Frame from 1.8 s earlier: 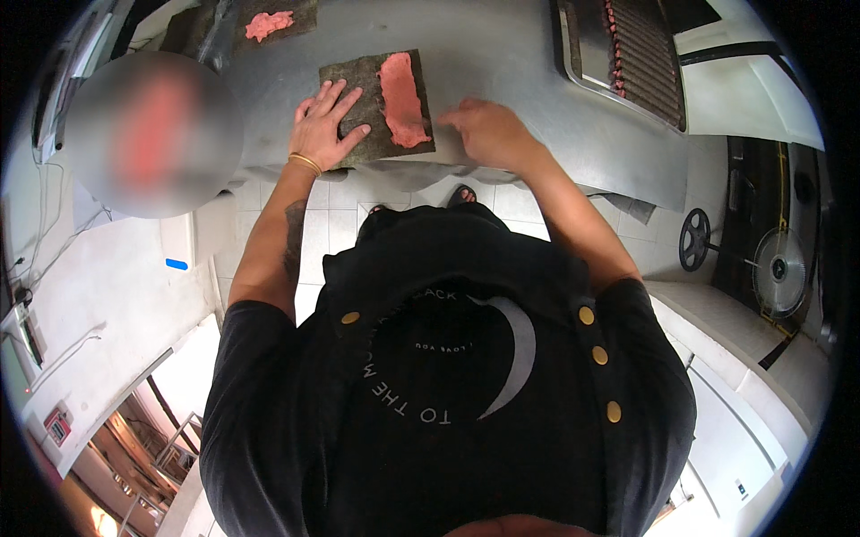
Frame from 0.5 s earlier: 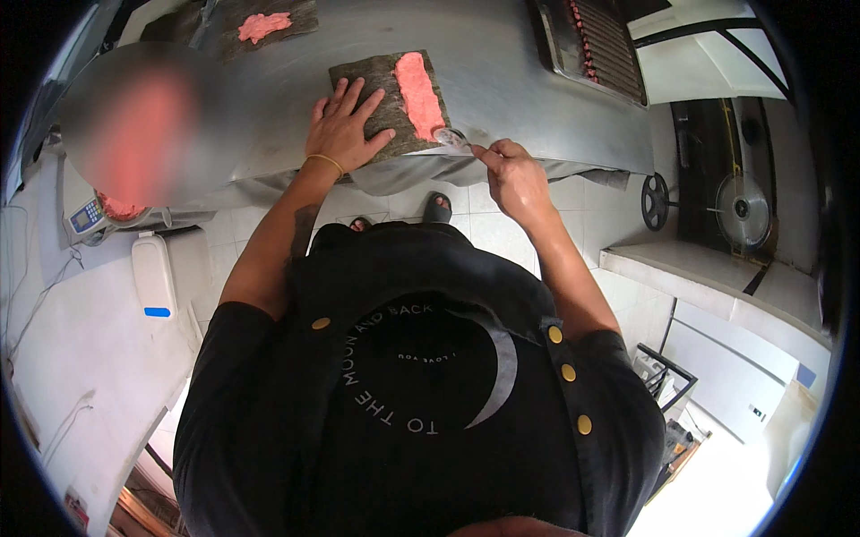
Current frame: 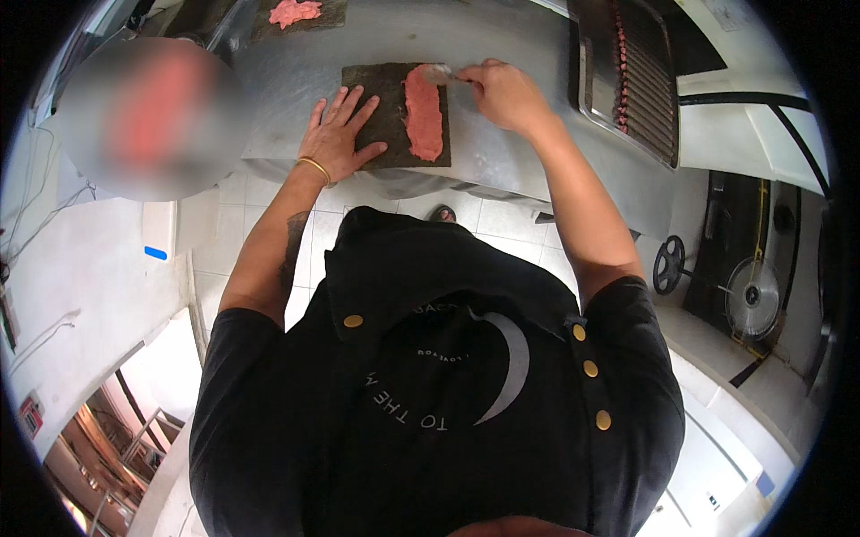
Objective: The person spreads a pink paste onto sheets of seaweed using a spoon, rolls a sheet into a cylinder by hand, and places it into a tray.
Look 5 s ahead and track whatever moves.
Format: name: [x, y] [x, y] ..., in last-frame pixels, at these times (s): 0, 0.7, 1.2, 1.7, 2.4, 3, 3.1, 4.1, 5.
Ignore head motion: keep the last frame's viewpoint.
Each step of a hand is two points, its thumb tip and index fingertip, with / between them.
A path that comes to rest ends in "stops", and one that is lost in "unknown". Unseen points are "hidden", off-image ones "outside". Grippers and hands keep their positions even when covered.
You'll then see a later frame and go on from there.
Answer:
metal spoon: [446, 77] [421, 149] [407, 108] [419, 158] [416, 153] [464, 185] [461, 186] [472, 154] [453, 89]
left hand: [382, 146]/[374, 99] [378, 139]/[387, 88] stops
right hand: [481, 87]/[465, 75] [414, 190]/[419, 169] [397, 124]/[408, 114] [403, 185]/[414, 176] [402, 176]/[414, 166] [453, 215]/[458, 206] [458, 216]/[462, 206] [498, 173]/[486, 160] [479, 85]/[472, 83]

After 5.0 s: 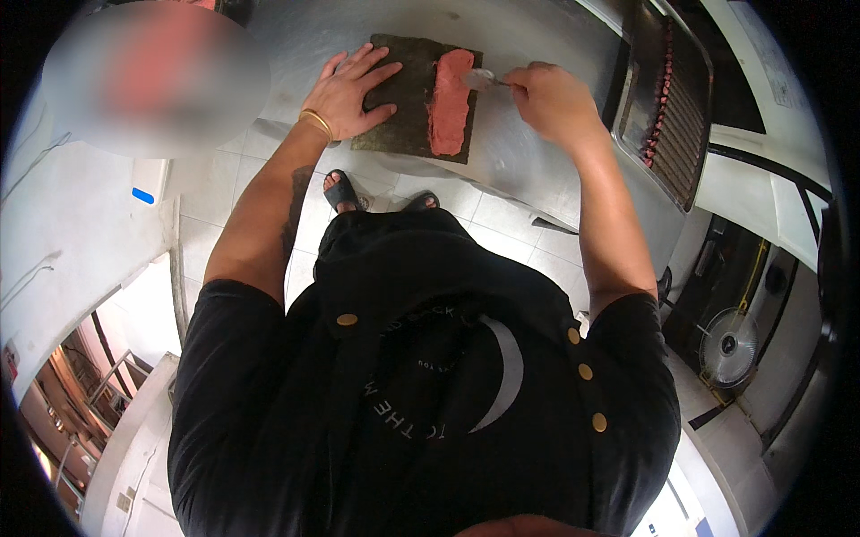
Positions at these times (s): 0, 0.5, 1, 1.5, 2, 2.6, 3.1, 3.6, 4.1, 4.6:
metal spoon: [486, 82] [462, 65] [450, 119] [462, 136] [454, 88] [453, 166] [460, 133] [442, 143] [461, 104] [461, 140]
right hand: [516, 85]/[509, 79] [498, 70]/[485, 63] [486, 124]/[476, 118] [493, 139]/[482, 132] [487, 91]/[479, 87] [486, 164]/[477, 158] [491, 139]/[482, 131] [472, 151]/[464, 143] [493, 114]/[482, 107] [495, 146]/[485, 139]

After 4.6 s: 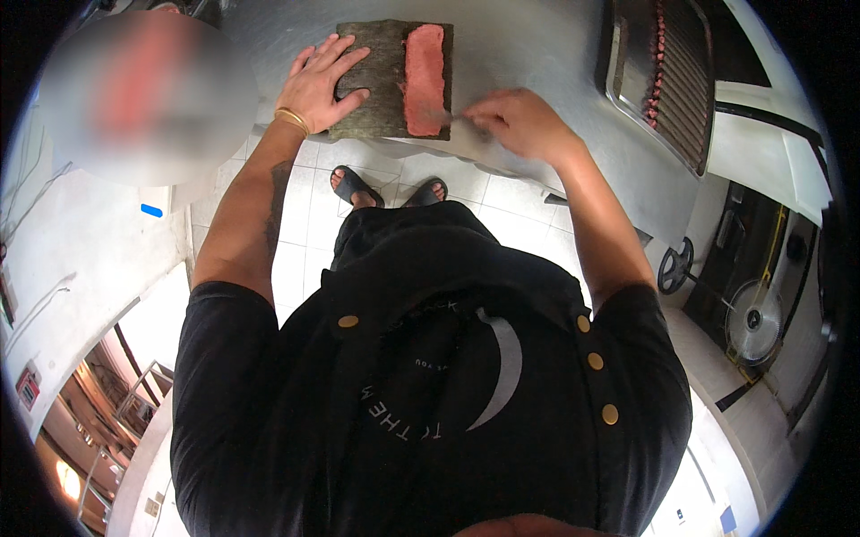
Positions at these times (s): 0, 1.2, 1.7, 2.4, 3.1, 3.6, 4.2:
metal spoon: [443, 117] [440, 57] [432, 77] [439, 123] [439, 94] [448, 146] [473, 71]
right hand: [479, 119]/[469, 113] [473, 59]/[465, 56] [466, 71]/[457, 68] [476, 120]/[466, 116] [483, 95]/[473, 91] [481, 145]/[472, 138] [500, 101]/[488, 76]

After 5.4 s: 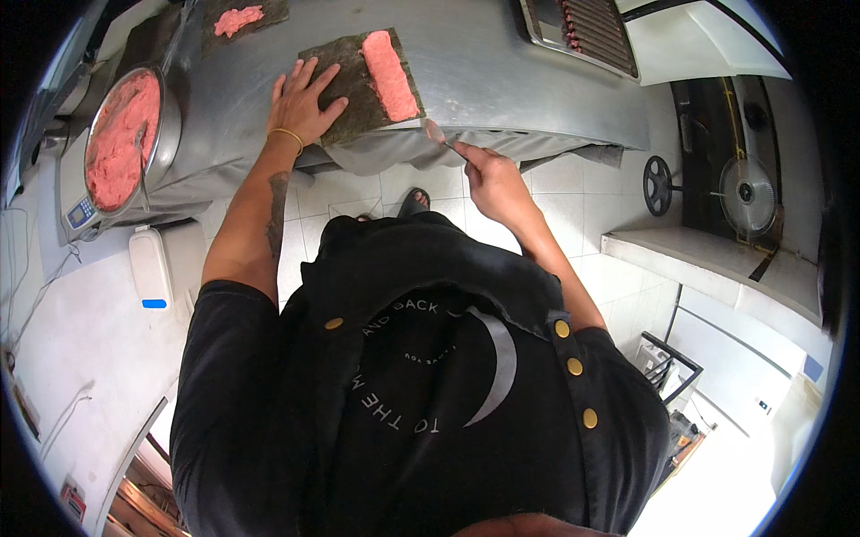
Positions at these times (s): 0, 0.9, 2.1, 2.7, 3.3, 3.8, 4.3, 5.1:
metal spoon: [441, 137] [423, 109] [394, 36] [369, 47] [370, 13] [367, 38] [371, 29] [384, 56]
right hand: [472, 165]/[457, 143] [456, 140]/[440, 118] [427, 33]/[408, 33] [404, 32]/[388, 38] [399, 3]/[389, 4] [400, 22]/[388, 26] [400, 19]/[387, 20] [414, 40]/[395, 43]

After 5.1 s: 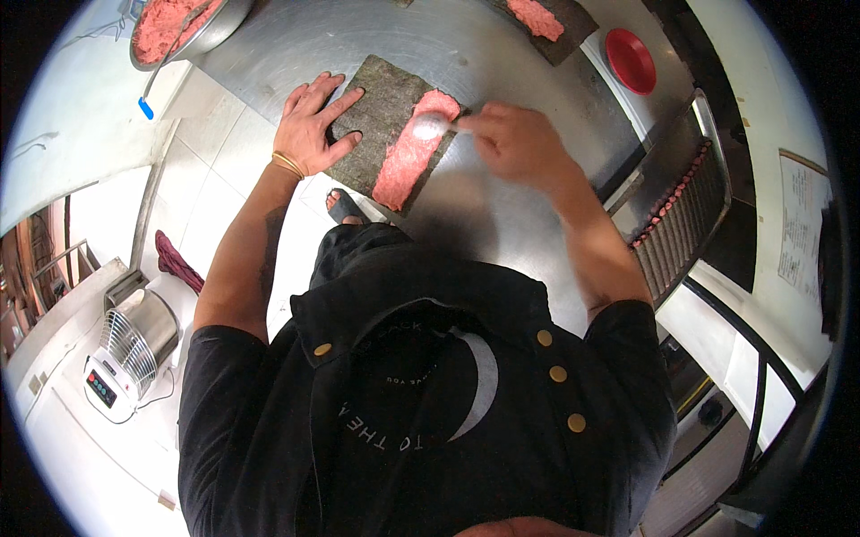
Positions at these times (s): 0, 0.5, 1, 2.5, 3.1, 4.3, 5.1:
metal spoon: [438, 126] [442, 123] [470, 85] [439, 95] [401, 199] [448, 76] [400, 123]
right hand: [478, 139]/[462, 124] [481, 138]/[467, 124] [503, 110]/[494, 92] [476, 113]/[472, 109] [446, 203]/[436, 193] [499, 80]/[477, 71] [403, 95]/[396, 108]

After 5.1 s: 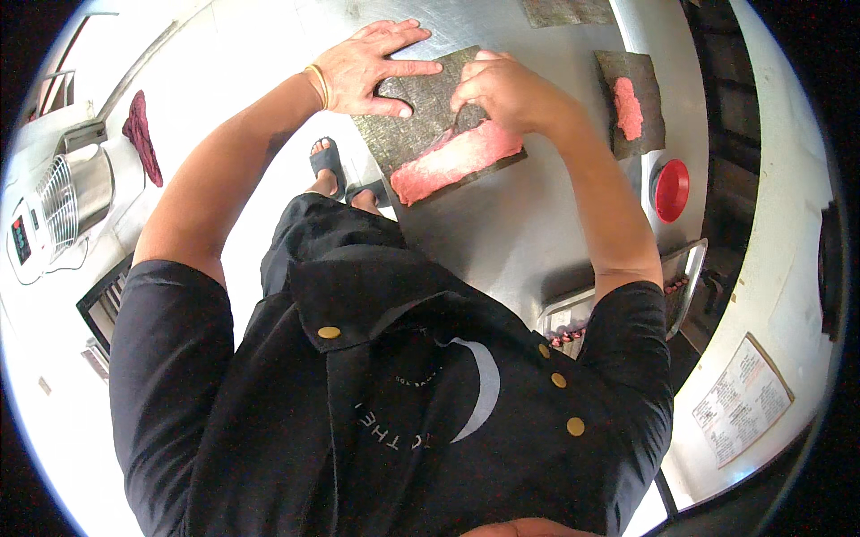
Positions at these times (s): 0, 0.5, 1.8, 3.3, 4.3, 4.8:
metal spoon: [454, 124] [488, 98] [509, 101] [506, 130] [533, 140] [505, 144]
right hand: [475, 101]/[459, 108] [519, 73]/[505, 78] [544, 71]/[533, 75] [545, 120]/[527, 115] [573, 142]/[561, 134] [546, 162]/[532, 149]

